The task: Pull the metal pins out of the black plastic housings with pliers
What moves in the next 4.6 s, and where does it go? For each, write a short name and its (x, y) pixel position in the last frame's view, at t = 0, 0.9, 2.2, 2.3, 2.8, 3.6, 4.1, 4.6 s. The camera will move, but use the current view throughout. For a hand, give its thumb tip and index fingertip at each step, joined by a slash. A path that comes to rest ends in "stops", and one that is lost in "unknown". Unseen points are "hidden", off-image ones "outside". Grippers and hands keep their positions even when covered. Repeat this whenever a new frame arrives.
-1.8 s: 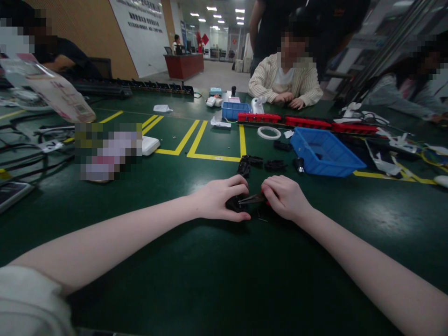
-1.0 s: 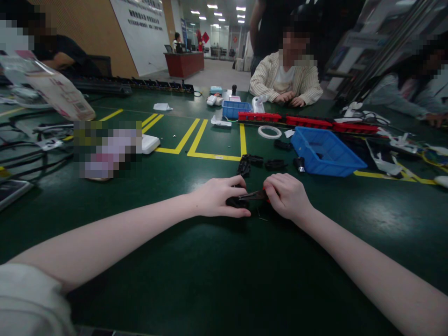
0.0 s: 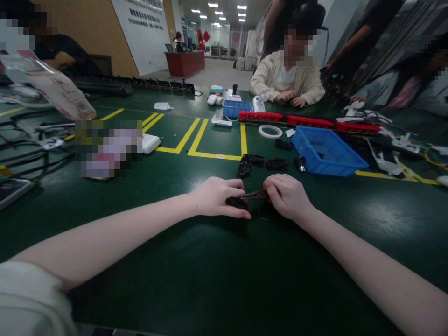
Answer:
red-and-black needle-nose pliers: (267, 193) (267, 193) (277, 189) stops
black plastic housing: (237, 203) (237, 203) (238, 201) (239, 202) (240, 201) (237, 204) (239, 220) (236, 217)
left hand: (250, 218)/(241, 205) (250, 219)/(241, 204) (247, 214)/(252, 197) (247, 215)/(252, 197) (247, 215)/(250, 195) (247, 230)/(242, 200) (243, 249)/(254, 206) (231, 237)/(248, 202)
right hand: (265, 183)/(268, 195) (265, 183)/(267, 194) (275, 181)/(277, 188) (274, 182)/(277, 188) (272, 184)/(273, 187) (266, 216)/(259, 218) (263, 217)/(261, 221) (261, 215)/(252, 215)

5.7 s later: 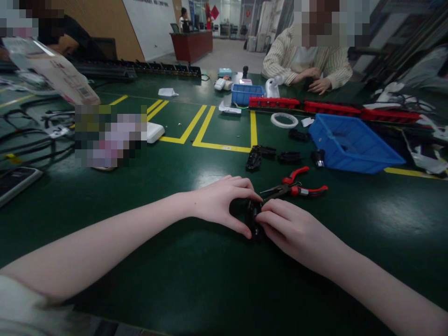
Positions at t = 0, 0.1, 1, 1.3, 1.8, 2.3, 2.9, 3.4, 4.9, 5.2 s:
red-and-black needle-nose pliers: (293, 188) (293, 188) (293, 188) (293, 188) (293, 188) (293, 189) (300, 194) (292, 211) (289, 215) (288, 214)
black plastic housing: (253, 217) (253, 217) (253, 212) (253, 212) (247, 215) (243, 210) (240, 209) (238, 212) stops
left hand: (251, 241)/(263, 204) (251, 239)/(263, 203) (253, 238)/(263, 201) (252, 237)/(264, 201) (246, 237)/(251, 198) (248, 240)/(238, 198) (251, 225)/(238, 205) (249, 227)/(234, 209) stops
right hand: (265, 224)/(258, 225) (265, 223)/(258, 225) (270, 225)/(253, 221) (266, 226)/(250, 224) (279, 210)/(271, 197) (295, 198)/(292, 169) (307, 205)/(312, 182) (298, 226)/(299, 198) (298, 227)/(296, 201) (298, 227)/(295, 201)

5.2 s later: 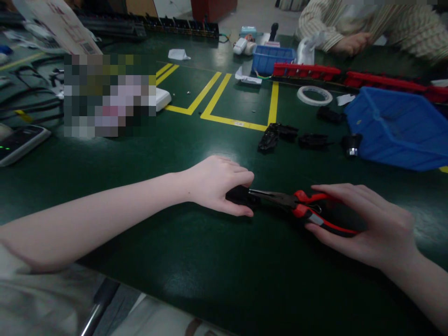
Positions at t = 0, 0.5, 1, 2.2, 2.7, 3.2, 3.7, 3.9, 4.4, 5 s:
red-and-black needle-nose pliers: (302, 205) (301, 204) (302, 204) (293, 207) (311, 207) stops
right hand: (310, 220)/(314, 192) (309, 218)/(315, 193) (309, 215)/(317, 193) (302, 220)/(307, 195) (318, 218)/(319, 196) (318, 219)/(319, 197) (318, 221)/(320, 198) (319, 223)/(320, 199) (319, 221)/(322, 197) (316, 220)/(318, 195)

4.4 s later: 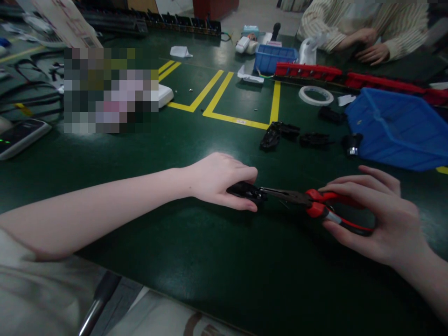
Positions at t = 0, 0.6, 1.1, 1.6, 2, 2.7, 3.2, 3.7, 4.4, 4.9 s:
red-and-black needle-nose pliers: (315, 203) (311, 203) (312, 202) (310, 202) (305, 204) (329, 188) (322, 209) (313, 206) (310, 202) (308, 203)
right hand: (321, 218)/(324, 194) (318, 217)/(320, 193) (318, 218)/(324, 192) (315, 216)/(317, 191) (313, 218)/(315, 193) (326, 205)/(332, 175) (321, 212)/(315, 191) (305, 219)/(308, 193) (302, 213)/(306, 193) (300, 214)/(301, 196)

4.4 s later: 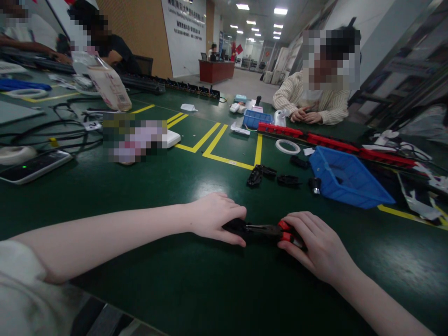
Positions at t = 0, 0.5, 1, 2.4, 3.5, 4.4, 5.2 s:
left hand: (243, 248)/(238, 225) (244, 246)/(238, 224) (244, 248)/(238, 226) (232, 235)/(237, 225) (238, 234)/(238, 228) (239, 238)/(234, 231) (245, 248)/(236, 230)

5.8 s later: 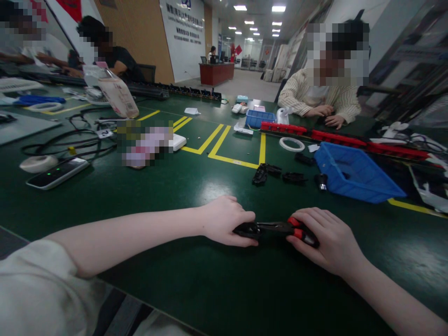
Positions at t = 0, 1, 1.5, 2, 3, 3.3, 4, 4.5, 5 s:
red-and-black needle-nose pliers: (295, 229) (294, 233) (295, 230) (293, 232) (291, 227) (290, 227) (300, 219) (281, 204) (279, 217)
black plastic housing: (247, 230) (246, 235) (248, 231) (245, 232) (252, 222) (253, 227) (247, 220) (246, 212) (246, 220)
left hand: (255, 246)/(243, 229) (253, 255)/(245, 232) (256, 249)/(246, 230) (251, 244)/(245, 231) (248, 225)/(267, 211) (252, 243)/(269, 215) (250, 234)/(266, 214) (252, 225)/(264, 200) (252, 235)/(267, 202)
right hand: (289, 236)/(291, 222) (287, 240)/(290, 224) (286, 235)/(289, 222) (283, 242)/(289, 223) (285, 237)/(289, 219) (285, 238)/(287, 218) (303, 216)/(294, 203) (268, 204)/(273, 201) (278, 213)/(280, 212)

